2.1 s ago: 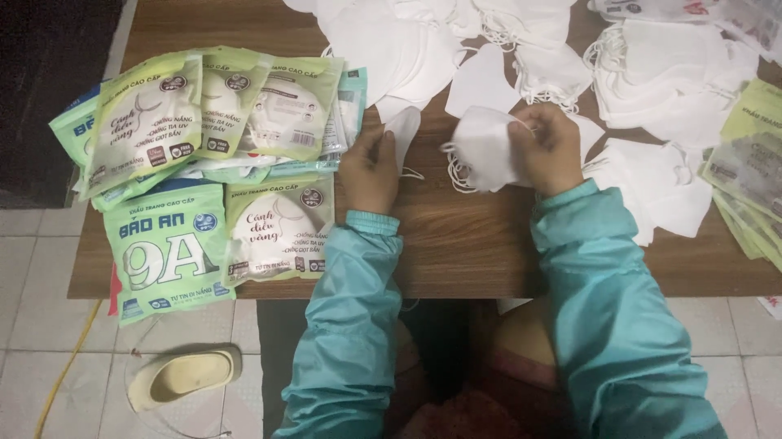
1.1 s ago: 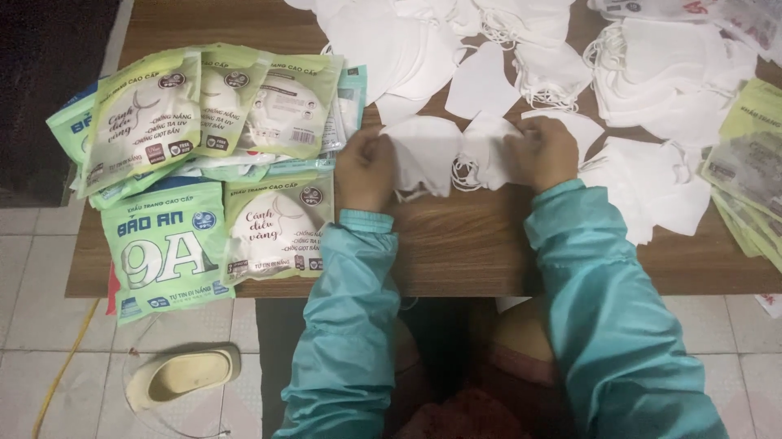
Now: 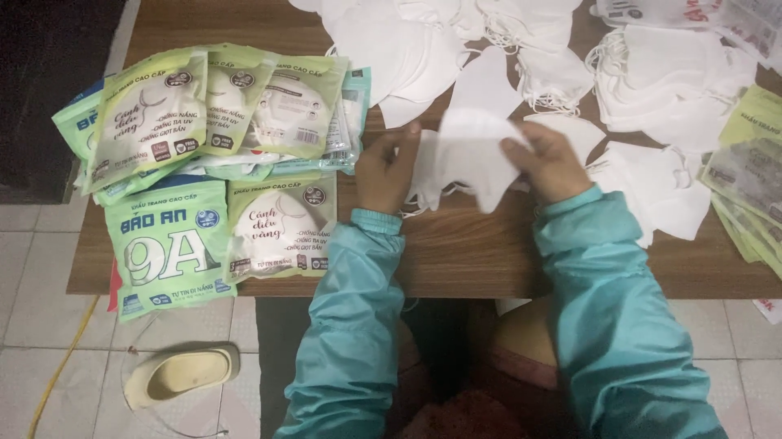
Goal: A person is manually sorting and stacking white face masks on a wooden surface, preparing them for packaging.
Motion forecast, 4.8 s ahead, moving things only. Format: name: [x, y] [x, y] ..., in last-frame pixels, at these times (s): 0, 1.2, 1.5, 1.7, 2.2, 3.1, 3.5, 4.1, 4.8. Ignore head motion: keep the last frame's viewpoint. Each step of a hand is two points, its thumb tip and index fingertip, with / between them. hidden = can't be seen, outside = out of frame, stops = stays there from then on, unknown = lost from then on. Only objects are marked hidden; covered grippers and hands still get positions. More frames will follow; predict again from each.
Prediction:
stack of white face masks: [425, 173] [427, 164] [414, 147] [417, 152] [436, 169] [428, 161] [437, 180] [431, 167] [428, 170]
white face mask: [468, 159] [430, 160] hidden hidden hidden hidden hidden hidden hidden
white face mask: hidden [496, 149] [501, 141] [487, 139] [442, 161] hidden hidden hidden hidden
white face mask: hidden hidden hidden hidden [489, 149] [494, 137] [454, 172] [434, 163] hidden
left hand: [412, 129]/[415, 140] [404, 147]/[414, 135] [403, 142]/[408, 132] [410, 133]/[410, 133] [416, 142]/[416, 138] [399, 146]/[407, 123] [423, 133]/[421, 140] [401, 147]/[394, 114] [395, 149]/[405, 139]
right hand: [505, 137]/[501, 137] [513, 163]/[533, 139] [530, 126]/[533, 118] [523, 124]/[519, 117] [489, 142]/[490, 134] [524, 130]/[527, 124] [476, 154]/[474, 153] [513, 170]/[534, 140] [513, 169]/[522, 153]

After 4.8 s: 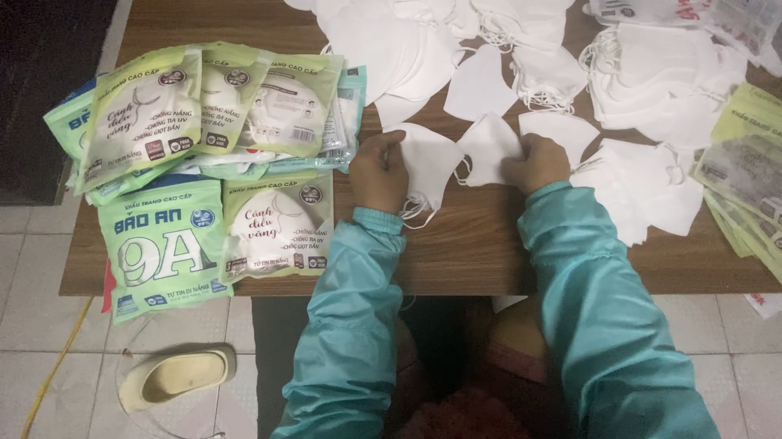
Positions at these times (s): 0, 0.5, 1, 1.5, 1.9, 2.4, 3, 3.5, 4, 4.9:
stack of white face masks: [425, 166] [421, 167] [437, 192] [429, 177] [427, 175] [438, 181] [434, 168] [432, 167] [436, 168] [475, 202]
white face mask: [490, 149] [477, 164] [442, 186] [432, 175] hidden hidden hidden hidden hidden hidden
white face mask: hidden hidden [487, 137] [492, 146] [484, 135] [446, 171] [441, 160] hidden hidden hidden
white face mask: [563, 132] [563, 132] [563, 132] [563, 132] [563, 132] [563, 132] [527, 149] [513, 154] [528, 143] [491, 192]
left hand: [392, 146]/[402, 135] [395, 146]/[401, 135] [422, 155]/[419, 149] [403, 148]/[402, 142] [407, 144]/[402, 141] [415, 149]/[413, 152] [401, 143]/[401, 143] [405, 146]/[396, 123] [408, 154]/[415, 144] [460, 172]/[453, 172]
right hand: [510, 165]/[518, 149] [499, 154]/[491, 152] [460, 173]/[466, 163] [509, 160]/[529, 140] [514, 133]/[519, 118] [465, 158]/[466, 154] [505, 167]/[515, 158] [518, 162]/[546, 134] [531, 144]/[535, 126] [578, 213]/[607, 195]

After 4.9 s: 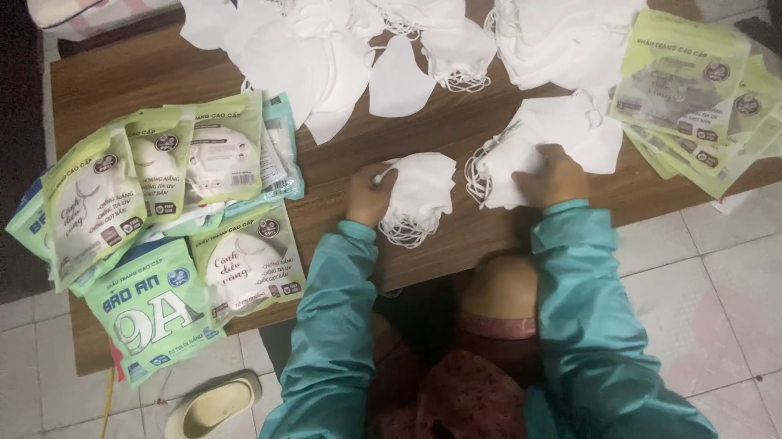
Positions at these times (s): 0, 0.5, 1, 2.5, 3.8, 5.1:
stack of white face masks: [417, 193] [405, 188] [408, 195] [392, 182] [410, 189] [335, 162]
white face mask: [516, 165] [470, 143] [418, 190] hidden hidden hidden
white face mask: hidden hidden [519, 134] [474, 137] [417, 184] hidden
left hand: [394, 170]/[390, 169] [372, 161]/[370, 158] [376, 165]/[380, 164] [347, 157]/[348, 154] [367, 165]/[374, 161] [292, 163]/[292, 146]
right hand: [517, 176]/[542, 150] [486, 144]/[491, 128] [423, 181]/[432, 169] [492, 133]/[506, 103] [435, 154]/[434, 145] [448, 138]/[452, 130]

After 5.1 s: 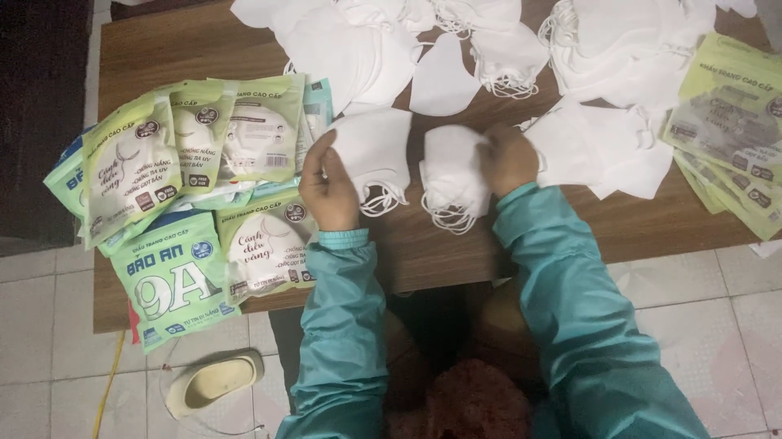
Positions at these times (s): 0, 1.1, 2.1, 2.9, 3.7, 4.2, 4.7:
stack of white face masks: [371, 155] [393, 166] [389, 163] [391, 164] [389, 165] [410, 183] [387, 162]
small bundle of white face masks: [456, 171] [455, 181] [455, 181] [455, 181] [446, 178] [439, 186] [439, 186]
left hand: [329, 151]/[332, 134] [364, 153]/[356, 129] [360, 154]/[363, 140] [361, 154]/[365, 140] [365, 152]/[366, 142] [391, 155]/[385, 151] [354, 151]/[346, 128]
right hand: [483, 144]/[488, 136] [462, 175]/[486, 141] [468, 173]/[484, 152] [475, 170]/[478, 153] [473, 160]/[471, 150] [452, 161]/[453, 151] [464, 181]/[480, 151]

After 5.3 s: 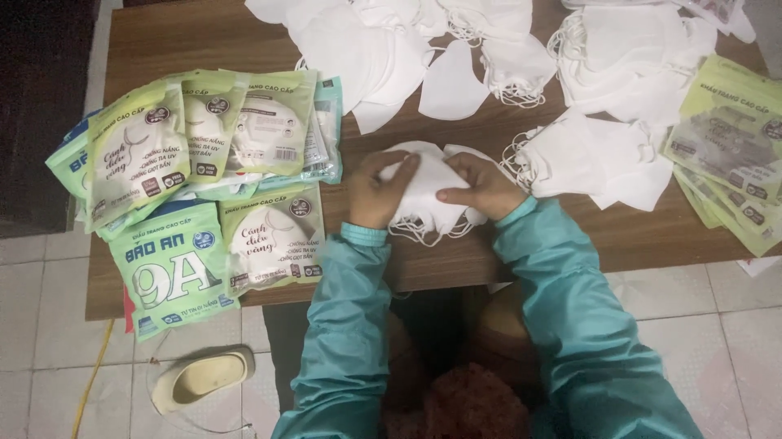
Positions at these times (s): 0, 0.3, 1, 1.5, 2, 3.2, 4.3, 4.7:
stack of white face masks: [419, 189] [408, 179] [398, 172] [397, 171] [396, 173] [400, 180] [409, 175] [423, 170]
white face mask: hidden hidden hidden hidden hidden [459, 164] [451, 148] [429, 163]
left hand: [417, 159]/[406, 155] [386, 157]/[383, 150] [370, 156]/[376, 146] [368, 156]/[375, 146] [367, 156]/[374, 144] [376, 152]/[373, 151] [396, 143]/[397, 143] [386, 139]/[396, 142]
right hand: [435, 195]/[438, 169] [453, 179]/[473, 151] [483, 176]/[488, 159] [480, 179]/[496, 147] [508, 135]/[518, 126] [475, 175]/[488, 156] [477, 142]/[481, 119] [452, 156]/[456, 138]

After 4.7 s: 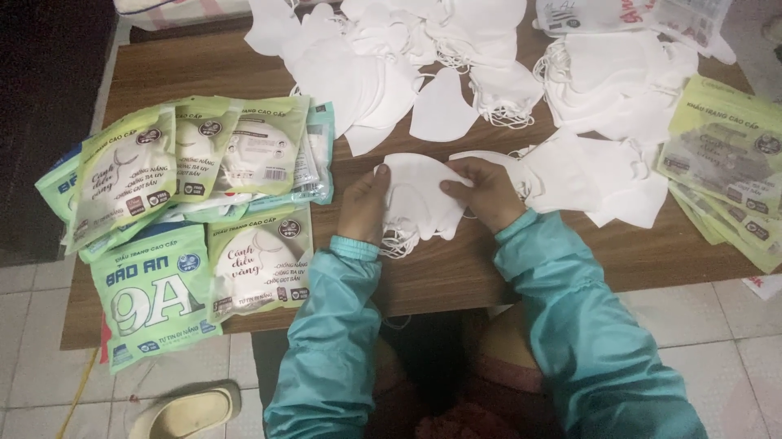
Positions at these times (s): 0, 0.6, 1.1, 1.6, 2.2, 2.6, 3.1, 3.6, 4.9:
white face mask: hidden [419, 187] [435, 173] [461, 149] [433, 178] [424, 190] [420, 188] hidden hidden
white face mask: [489, 167] [489, 167] [489, 167] [489, 167] [489, 167] [489, 167] [477, 172] [463, 170] [409, 200]
left hand: [381, 169]/[391, 172] [383, 163]/[391, 168] [401, 176]/[404, 173] [416, 189]/[413, 174] [405, 179]/[403, 165] [414, 182]/[387, 141] [394, 186]/[402, 169] [383, 182]/[392, 168] [402, 178]/[389, 174]
right hand: [445, 185]/[449, 168] [446, 171]/[445, 161] [475, 158]/[472, 149] [508, 137]/[510, 132] [468, 169]/[464, 167] [455, 175]/[452, 170] [489, 184]/[509, 148] [505, 148]/[502, 148] [555, 168]/[599, 146]

